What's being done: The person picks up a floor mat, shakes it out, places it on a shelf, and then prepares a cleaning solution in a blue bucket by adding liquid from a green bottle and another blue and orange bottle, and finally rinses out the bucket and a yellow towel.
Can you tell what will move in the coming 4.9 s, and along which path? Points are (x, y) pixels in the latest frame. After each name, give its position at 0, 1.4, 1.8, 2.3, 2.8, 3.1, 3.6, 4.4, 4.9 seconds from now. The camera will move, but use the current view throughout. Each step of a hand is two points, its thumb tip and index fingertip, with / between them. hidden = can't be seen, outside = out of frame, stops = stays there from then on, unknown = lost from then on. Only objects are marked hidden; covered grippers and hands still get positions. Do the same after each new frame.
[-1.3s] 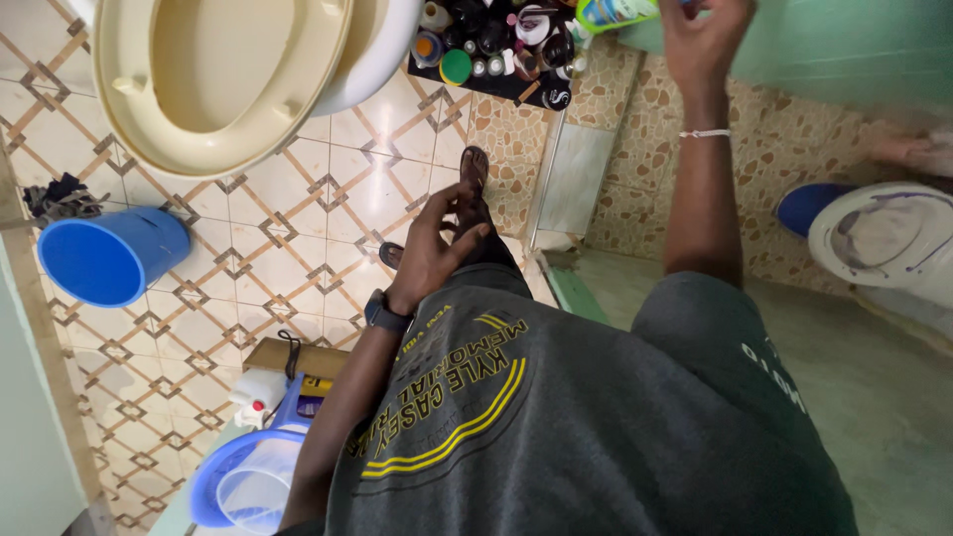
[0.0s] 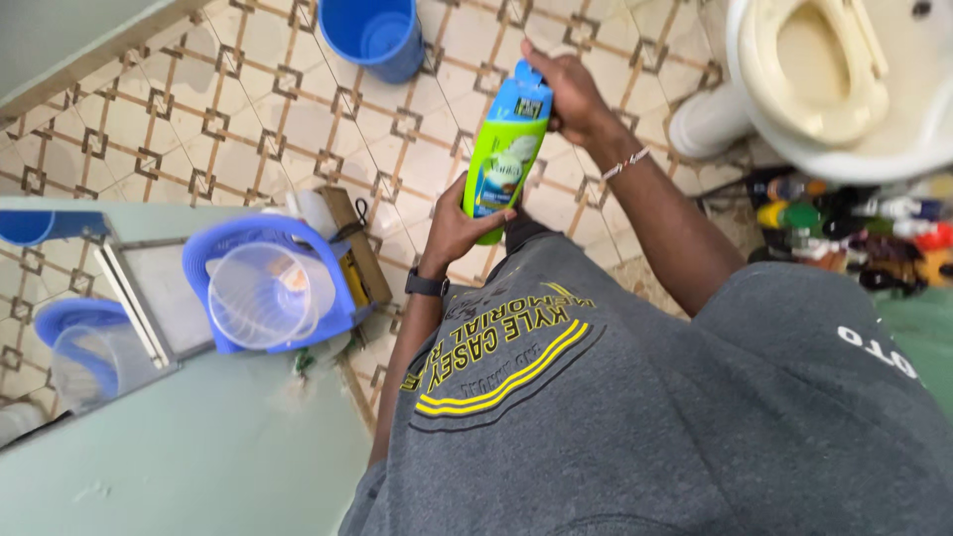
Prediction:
green bottle with blue flip top: (506, 152) outside outside outside (319, 2) outside outside outside (284, 15)
left hand: (512, 213)/(495, 177) outside/(317, 0) outside outside outside/(318, 9) (290, 13)/(310, 31) (296, 40)/(302, 52) outside (279, 26)/outside
right hand: (532, 41)/(541, 90) outside outside outside (318, 0)/(328, 16) outside outside outside (288, 26)/(280, 1)

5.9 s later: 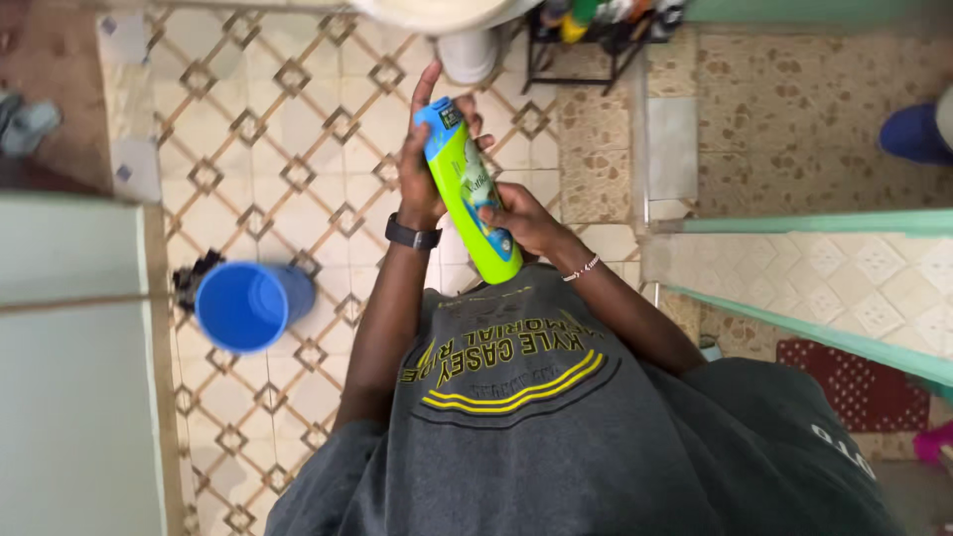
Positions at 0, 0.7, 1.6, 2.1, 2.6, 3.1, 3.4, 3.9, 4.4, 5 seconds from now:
green bottle with blue flip top: (468, 191) (614, 9) outside outside outside outside outside outside stops
left hand: (416, 129)/(432, 68) outside outside outside outside outside outside outside outside outside
right hand: (483, 209)/(463, 205) (601, 36)/(604, 32) outside outside outside outside outside outside (582, 42)/(580, 25) (560, 74)/(556, 64)

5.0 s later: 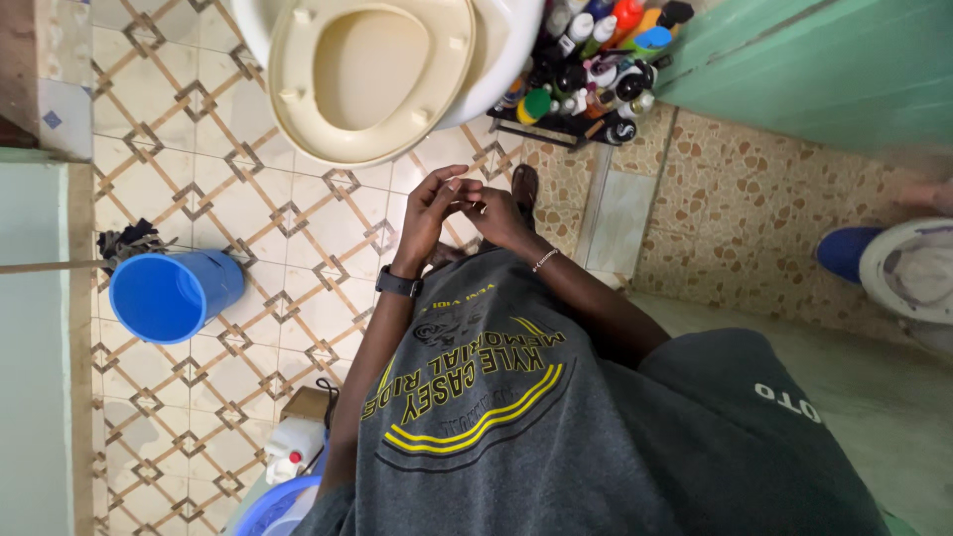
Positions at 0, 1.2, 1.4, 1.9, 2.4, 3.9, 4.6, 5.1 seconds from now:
clear bottle of blue liquid with orange label: (508, 106) (493, 170) (457, 236) (291, 351) (199, 368) (11, 407) outside outside
orange bottle cap: hidden (504, 139) (458, 196) (219, 389) (65, 451) outside outside outside
left hand: (454, 181)/(466, 169) (459, 235)/(462, 228) (416, 270)/(409, 256) (275, 377)/(239, 365) (94, 421)/(99, 394) outside outside outside
right hand: (465, 207)/(463, 196) (500, 145)/(502, 139) (460, 202)/(458, 199) (320, 392)/(289, 355) (240, 387)/(218, 368) (43, 410)/outside outside outside

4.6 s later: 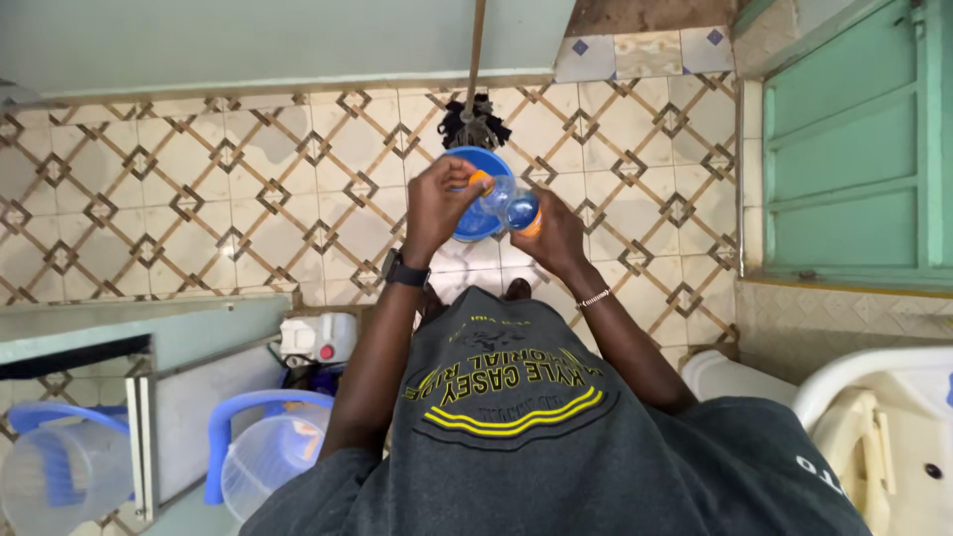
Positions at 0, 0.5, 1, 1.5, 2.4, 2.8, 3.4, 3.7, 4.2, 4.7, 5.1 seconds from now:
clear bottle of blue liquid with orange label: (514, 205) (495, 209) (513, 203) (519, 170) (520, 157) stops
orange bottle cap: (481, 182) (456, 185) (436, 160) (462, 172) stops
left hand: (488, 181)/(476, 168) (456, 196)/(464, 168) (446, 176)/(437, 148) (473, 187)/(463, 158) stops
right hand: (512, 231)/(532, 189) (491, 236)/(514, 198) (492, 230)/(525, 191) (537, 191)/(541, 146) (544, 177)/(535, 130) (543, 176)/(534, 129) (539, 177)/(529, 132) (536, 173)/(529, 131) stops

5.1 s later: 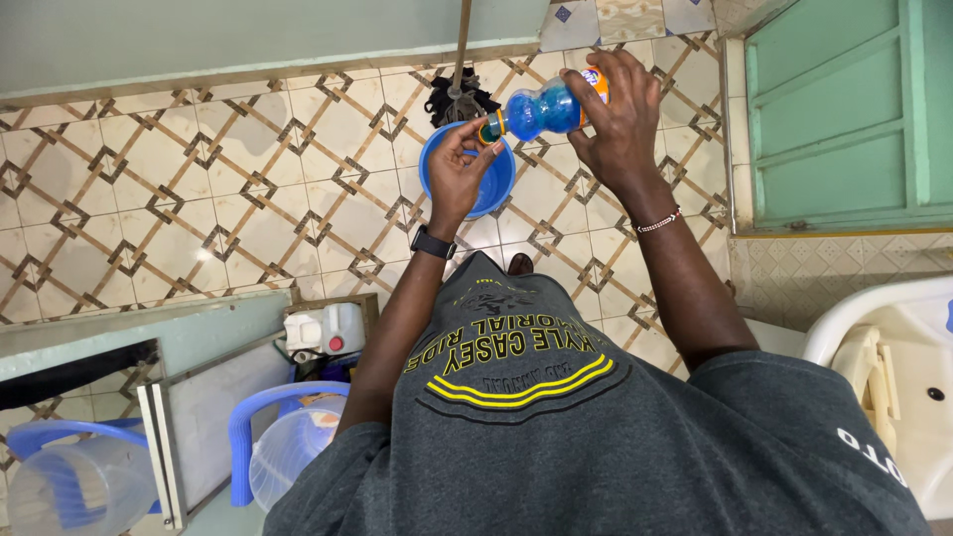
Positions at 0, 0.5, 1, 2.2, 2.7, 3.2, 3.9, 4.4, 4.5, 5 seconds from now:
clear bottle of blue liquid with orange label: (549, 109) (542, 120) (570, 137) (558, 175) (555, 131) (567, 105) (624, 138) (670, 202) (665, 235) (722, 420)
orange bottle cap: (487, 134) (484, 133) (464, 120) (473, 105) (505, 96) (527, 77) (604, 91) (685, 147) (684, 183) (752, 377)
left hand: (500, 149)/(487, 118) (495, 147)/(482, 117) (467, 134)/(467, 107) (481, 117)/(468, 96) (509, 113)/(506, 79) (541, 79)/(517, 68) (615, 125)/(638, 59) (679, 141)/(697, 108) (684, 142)/(695, 124) (758, 389)/(765, 374)
right hand: (567, 124)/(565, 78) (532, 151)/(555, 95) (546, 167)/(575, 122) (539, 199)/(563, 158) (541, 163)/(577, 107) (558, 137)/(594, 81) (594, 168)/(645, 119) (625, 224)/(692, 204) (630, 247)/(696, 239) (683, 403)/(744, 445)

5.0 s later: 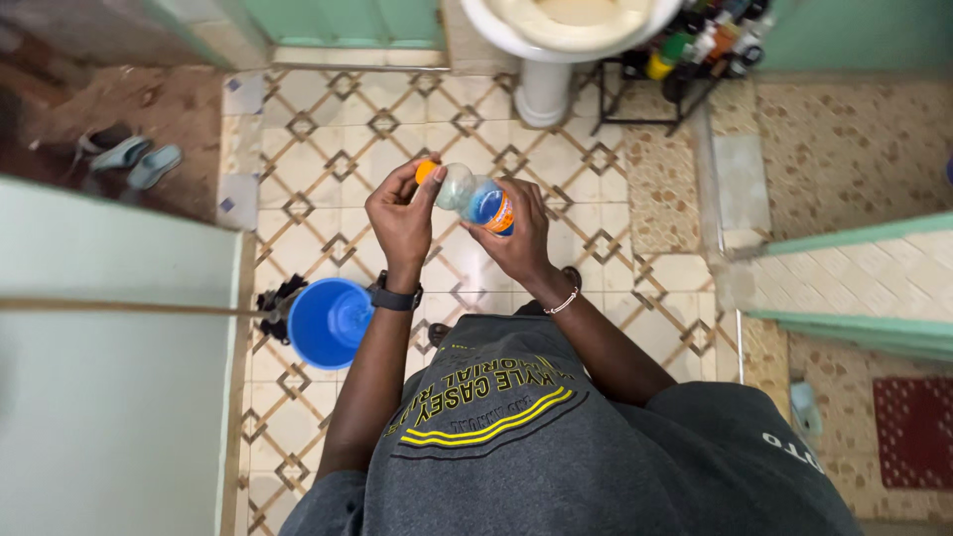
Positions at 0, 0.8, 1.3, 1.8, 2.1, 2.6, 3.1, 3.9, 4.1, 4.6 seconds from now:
clear bottle of blue liquid with orange label: (475, 198) (721, 178) (704, 131) (694, 77) (661, 53) hidden hidden hidden hidden hidden
orange bottle cap: (427, 173) (716, 134) (731, 123) (707, 72) (672, 53) hidden hidden hidden hidden hidden
left hand: (436, 170)/(428, 159) (742, 184)/(737, 138) (698, 155)/(710, 119) (708, 98)/(686, 49) (727, 65)/(681, 58) (713, 104)/(675, 117) (686, 134)/(655, 141) (504, 311)/(499, 302) (457, 332)/(457, 322) (374, 355)/(369, 352)
right hand: (466, 225)/(499, 181) (723, 197)/(718, 182) (719, 130)/(730, 121) (701, 78)/(708, 64) (666, 59)/(672, 47) (646, 55)/(650, 46) (656, 99)/(662, 97) (542, 279)/(519, 275) (486, 289)/(463, 284) (373, 338)/(360, 336)

